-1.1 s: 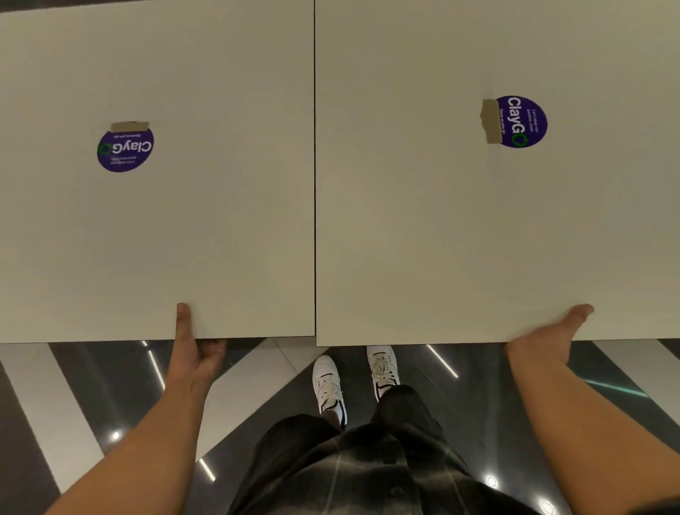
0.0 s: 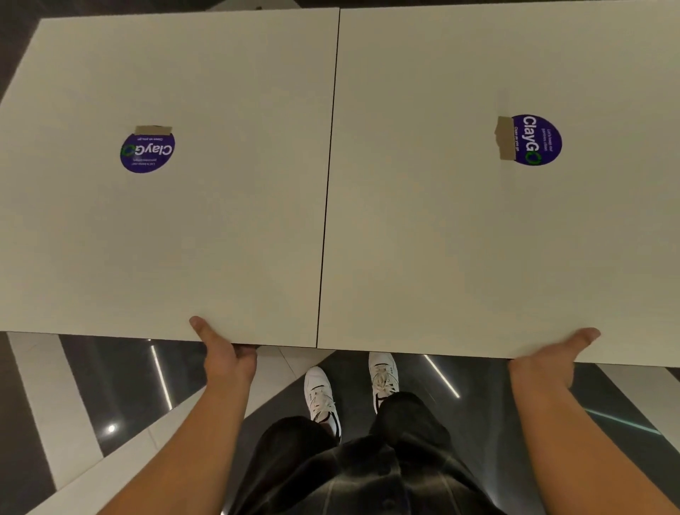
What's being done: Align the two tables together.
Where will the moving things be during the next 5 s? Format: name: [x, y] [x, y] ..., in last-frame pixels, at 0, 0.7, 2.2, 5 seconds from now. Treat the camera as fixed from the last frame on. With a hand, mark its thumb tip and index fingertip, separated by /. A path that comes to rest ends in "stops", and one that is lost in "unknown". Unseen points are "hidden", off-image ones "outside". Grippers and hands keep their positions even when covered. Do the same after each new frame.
left hand: [193, 314]/[220, 316] [237, 366]/[223, 311] [334, 349]/[306, 288] [110, 317]/[136, 325]
right hand: [609, 329]/[570, 344] [497, 383]/[524, 358] [459, 356]/[457, 290] [504, 349]/[547, 369]

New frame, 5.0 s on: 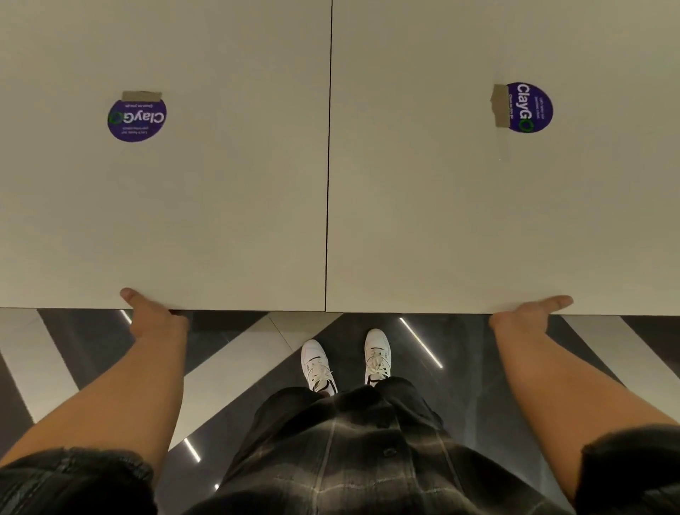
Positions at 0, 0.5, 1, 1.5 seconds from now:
left hand: [118, 288]/[142, 298] [203, 280]/[144, 248] [305, 311]/[297, 255] [306, 312]/[297, 256]
right hand: [498, 307]/[535, 324] [514, 304]/[517, 317] [420, 318]/[423, 251] [393, 310]/[403, 243]

